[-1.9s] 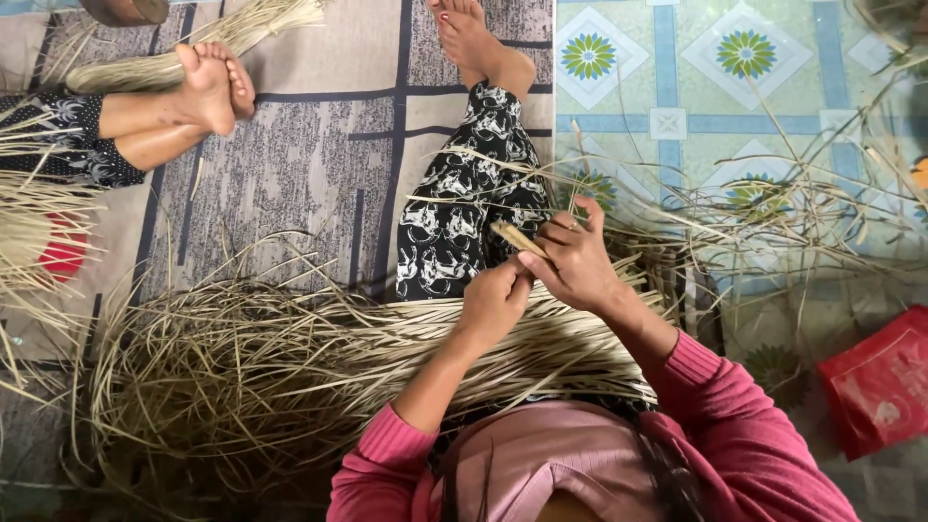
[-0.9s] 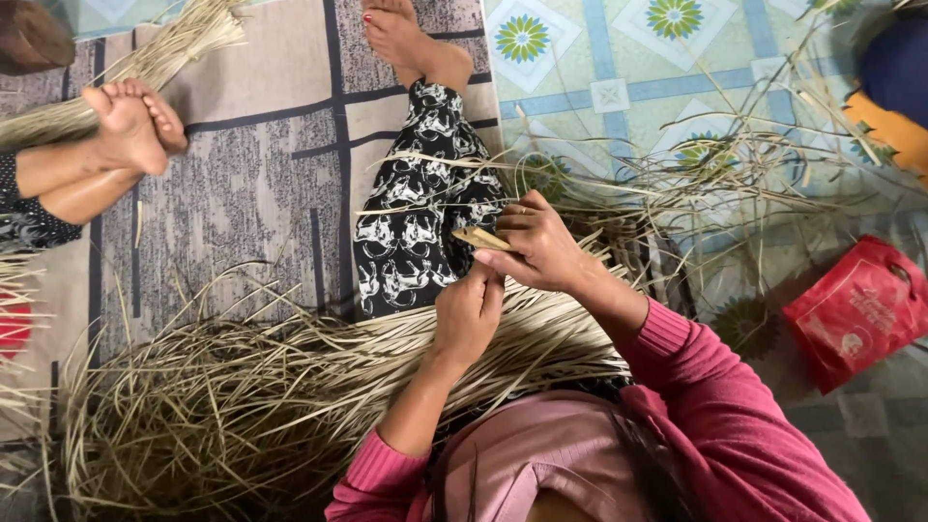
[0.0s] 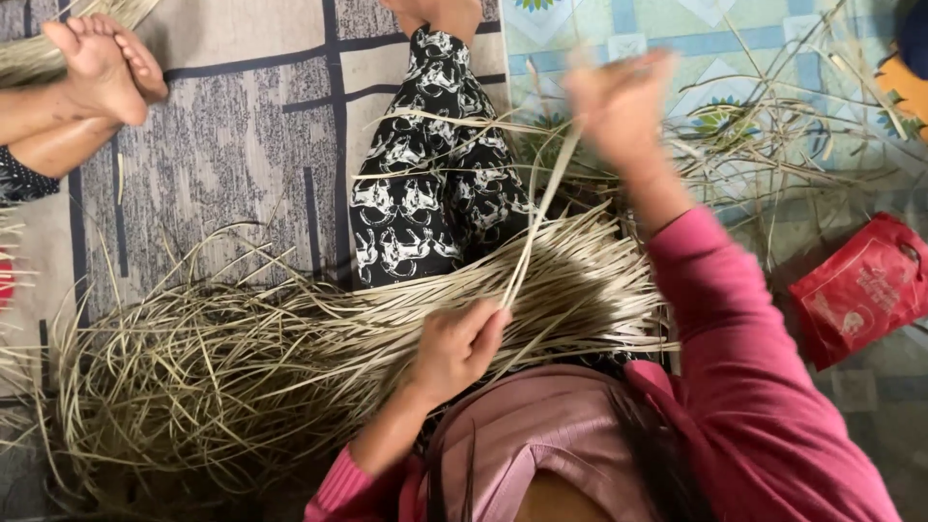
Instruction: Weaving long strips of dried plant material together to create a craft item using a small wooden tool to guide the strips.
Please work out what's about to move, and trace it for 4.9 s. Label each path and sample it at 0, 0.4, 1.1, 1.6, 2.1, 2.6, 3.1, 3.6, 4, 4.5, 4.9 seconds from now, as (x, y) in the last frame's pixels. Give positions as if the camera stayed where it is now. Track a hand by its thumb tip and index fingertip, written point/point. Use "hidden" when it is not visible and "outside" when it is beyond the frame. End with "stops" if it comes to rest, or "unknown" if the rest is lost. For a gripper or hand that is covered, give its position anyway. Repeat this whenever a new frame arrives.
small flat wooden tool: (583, 75) (498, 213) (638, 51) (494, 198) (451, 199) (459, 197) (496, 121) (522, 168) (470, 214) (582, 74) (453, 190)
pair of long dried plant strips: (542, 218) (484, 245) (555, 200) (558, 157) (551, 171) (542, 166) (498, 218) (499, 225) (553, 175) (510, 229) (414, 252)
left hand: (500, 307)/(503, 316) (487, 250)/(487, 246) (488, 305)/(492, 313) (475, 216)/(471, 221) (459, 238)/(453, 233) (468, 235)/(466, 232) (484, 262)/(495, 274) (486, 247)/(485, 251) (477, 250)/(481, 251) (437, 345)/(447, 345) (331, 249)/(306, 236)
right hand: (574, 69)/(571, 59) (480, 214)/(485, 215) (616, 51)/(634, 31) (477, 185)/(503, 209) (442, 209)/(470, 207) (451, 211)/(476, 211) (490, 122)/(489, 99) (542, 159)/(531, 150) (457, 224)/(477, 220) (555, 77)/(571, 82) (446, 203)/(451, 210)

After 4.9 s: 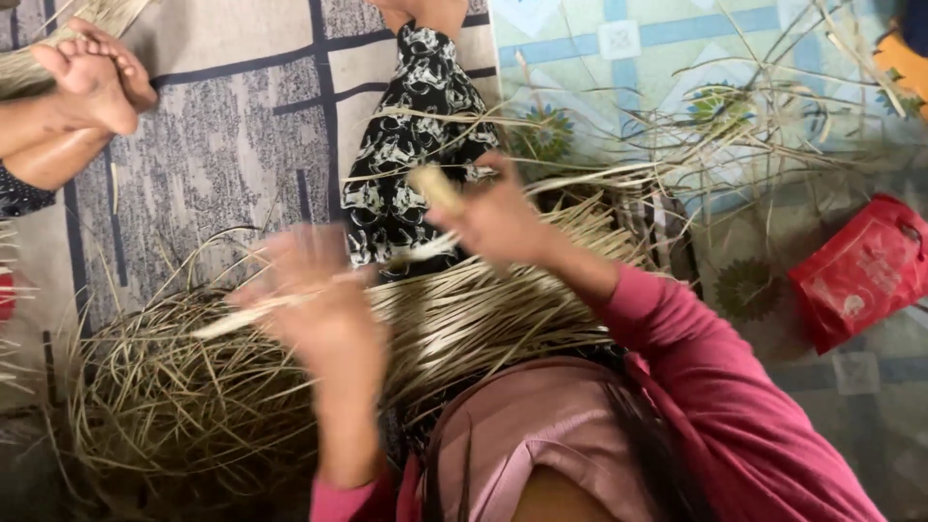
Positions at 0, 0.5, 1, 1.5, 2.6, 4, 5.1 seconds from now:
small flat wooden tool: (442, 193) (440, 225) (435, 212) (540, 82) (579, 70) (493, 139) (481, 231)
pair of long dried plant strips: (406, 257) (445, 258) (452, 260) (483, 242) (521, 212) (492, 236) (389, 234)
left hand: (321, 258)/(294, 247) (448, 270)/(448, 259) (448, 278)/(456, 284) (436, 317)/(439, 319) (457, 312)/(460, 319) (484, 286)/(488, 292) (475, 257)/(472, 259)
right hand: (434, 206)/(441, 213) (431, 242)/(457, 240) (418, 219)/(429, 207) (529, 80)/(531, 65) (560, 72)/(583, 98) (490, 129)/(492, 102) (458, 229)/(496, 238)

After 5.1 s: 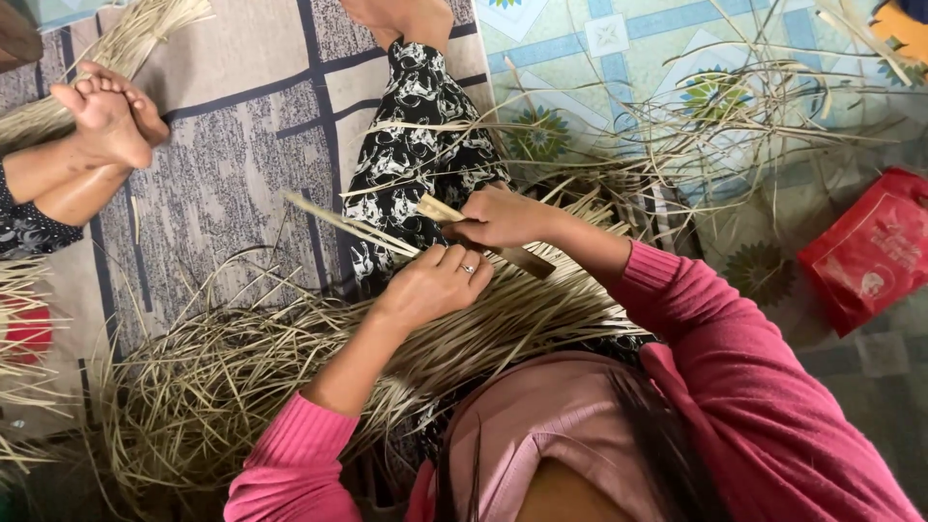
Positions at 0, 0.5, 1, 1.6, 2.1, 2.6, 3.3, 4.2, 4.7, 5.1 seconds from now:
small flat wooden tool: (476, 232) (451, 211) (584, 72) (463, 231) (519, 133) (430, 244) (491, 147) (413, 232) (446, 189) (440, 200)
pair of long dried plant strips: (384, 241) (376, 267) (519, 203) (376, 280) (499, 239) (419, 261) (490, 269) (336, 332) (471, 264) (520, 182)
left hand: (469, 258)/(467, 260) (464, 268)/(463, 269) (438, 301)/(436, 297) (469, 275)/(469, 275) (454, 297)/(457, 294) (433, 256)/(431, 261) (474, 339)/(480, 346) (426, 275)/(430, 260) (466, 297)/(476, 310) (452, 301)/(454, 305)
right hand: (452, 232)/(491, 238) (454, 216)/(465, 216) (571, 91)/(598, 104) (446, 244)/(485, 247) (524, 145)/(509, 112) (417, 252)/(420, 236) (480, 152)/(476, 132) (407, 252)/(437, 249) (441, 189)/(428, 174) outside/(632, 16)

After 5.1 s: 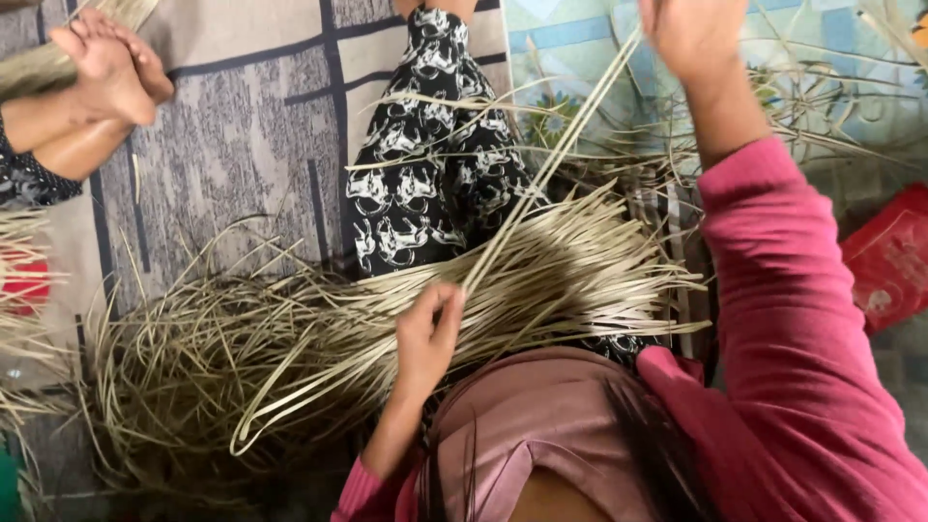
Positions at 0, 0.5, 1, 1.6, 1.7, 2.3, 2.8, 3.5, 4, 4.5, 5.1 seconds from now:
small flat wooden tool: (454, 194) (445, 207) (440, 210) (523, 81) (556, 65) (457, 202) (460, 159) (444, 220) (509, 119) (483, 229) (437, 229)
pair of long dried plant strips: (536, 181) (397, 345) (400, 358) (474, 233) (484, 220) (455, 244) (472, 242) (399, 335) (492, 233) (366, 266) (380, 277)
left hand: (460, 298)/(462, 301) (455, 251)/(464, 255) (464, 262)/(472, 262) (441, 309)/(449, 305) (427, 312)/(435, 309) (447, 252)/(457, 259) (463, 280)/(472, 291) (469, 259)/(472, 258) (472, 299)/(474, 301) (467, 254)/(469, 248) (462, 278)/(460, 277)
right hand: outside/(663, 19) (438, 222)/(463, 227) (426, 214)/(438, 206) (516, 78)/(525, 67) (549, 64)/(559, 49) (446, 212)/(455, 207) (464, 159)/(453, 146) (437, 226)/(429, 211) (503, 109)/(496, 87) (462, 219)/(488, 236) (453, 246)/(474, 243)

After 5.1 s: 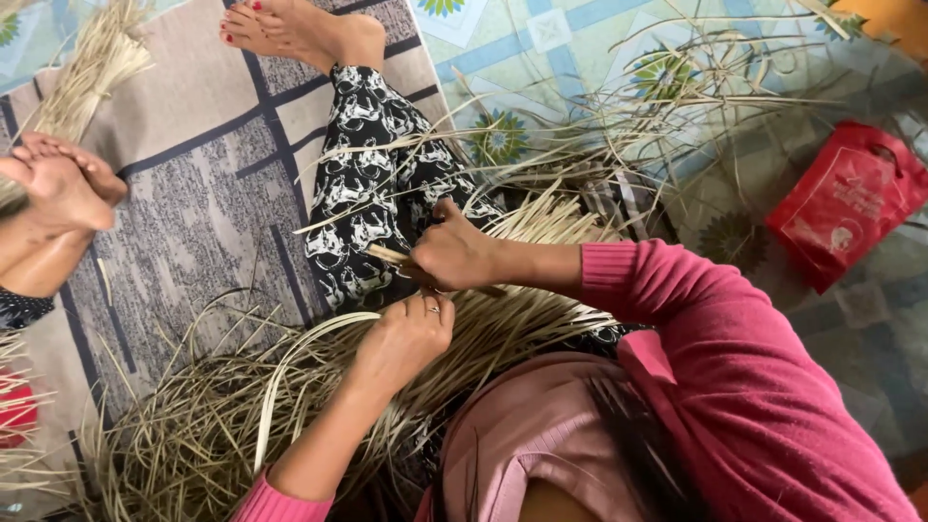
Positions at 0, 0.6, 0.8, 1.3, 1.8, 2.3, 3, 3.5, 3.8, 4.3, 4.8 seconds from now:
small flat wooden tool: (397, 260) (484, 79) (402, 184) (386, 270) (459, 135) (379, 281) (407, 244) (464, 96) (409, 248) (402, 236) (500, 70)
pair of long dried plant strips: (348, 319) (442, 242) (423, 261) (337, 336) (441, 269) (337, 399) (445, 293) (451, 251) (422, 281) (442, 278) (467, 236)
left hand: (427, 304)/(426, 303) (393, 323)/(401, 311) (399, 304)/(402, 295) (414, 312)/(416, 309) (383, 361)/(383, 355) (403, 322)/(400, 304) (446, 316)/(458, 320) (417, 353)/(430, 360) (426, 287)/(432, 291) (443, 291)/(454, 295) (423, 349)/(428, 352)
right hand: (417, 273)/(436, 265) (476, 106)/(518, 127) (417, 199)/(436, 222) (399, 275)/(415, 274) (461, 153)/(481, 151) (380, 291)/(375, 278) (397, 245)/(391, 232) (460, 94)/(436, 67) (408, 251)/(425, 256) (390, 240)/(378, 226) (488, 75)/(519, 94)

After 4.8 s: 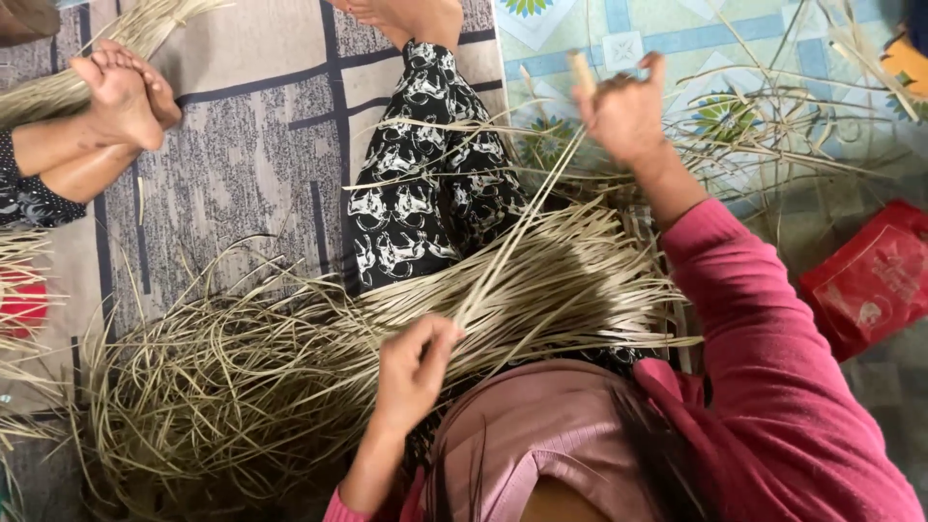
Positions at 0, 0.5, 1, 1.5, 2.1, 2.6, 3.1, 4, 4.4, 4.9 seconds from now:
small flat wooden tool: (583, 77) (467, 257) (479, 227) (658, 17) (469, 248) (567, 91) (491, 262) (641, 72) (461, 252) (504, 175)
pair of long dried plant strips: (519, 232) (467, 316) (494, 326) (543, 197) (500, 337) (518, 222) (503, 342) (547, 203) (471, 291) (491, 278)
left hand: (456, 333)/(461, 337) (453, 245)/(451, 264) (475, 262)/(476, 264) (467, 296)/(477, 306) (466, 276)/(466, 287) (471, 302)/(482, 304) (477, 279)/(480, 287) (474, 295)/(483, 300) (477, 298)/(481, 300) (465, 333)/(478, 340)
right hand: (571, 79)/(595, 104) (449, 250)/(452, 235) (459, 226)/(469, 219) outside (457, 262)/(476, 249) (550, 86)/(554, 57) (471, 258)/(490, 260) (624, 77)/(634, 100) (464, 272)/(485, 281) (494, 172)/(484, 144)

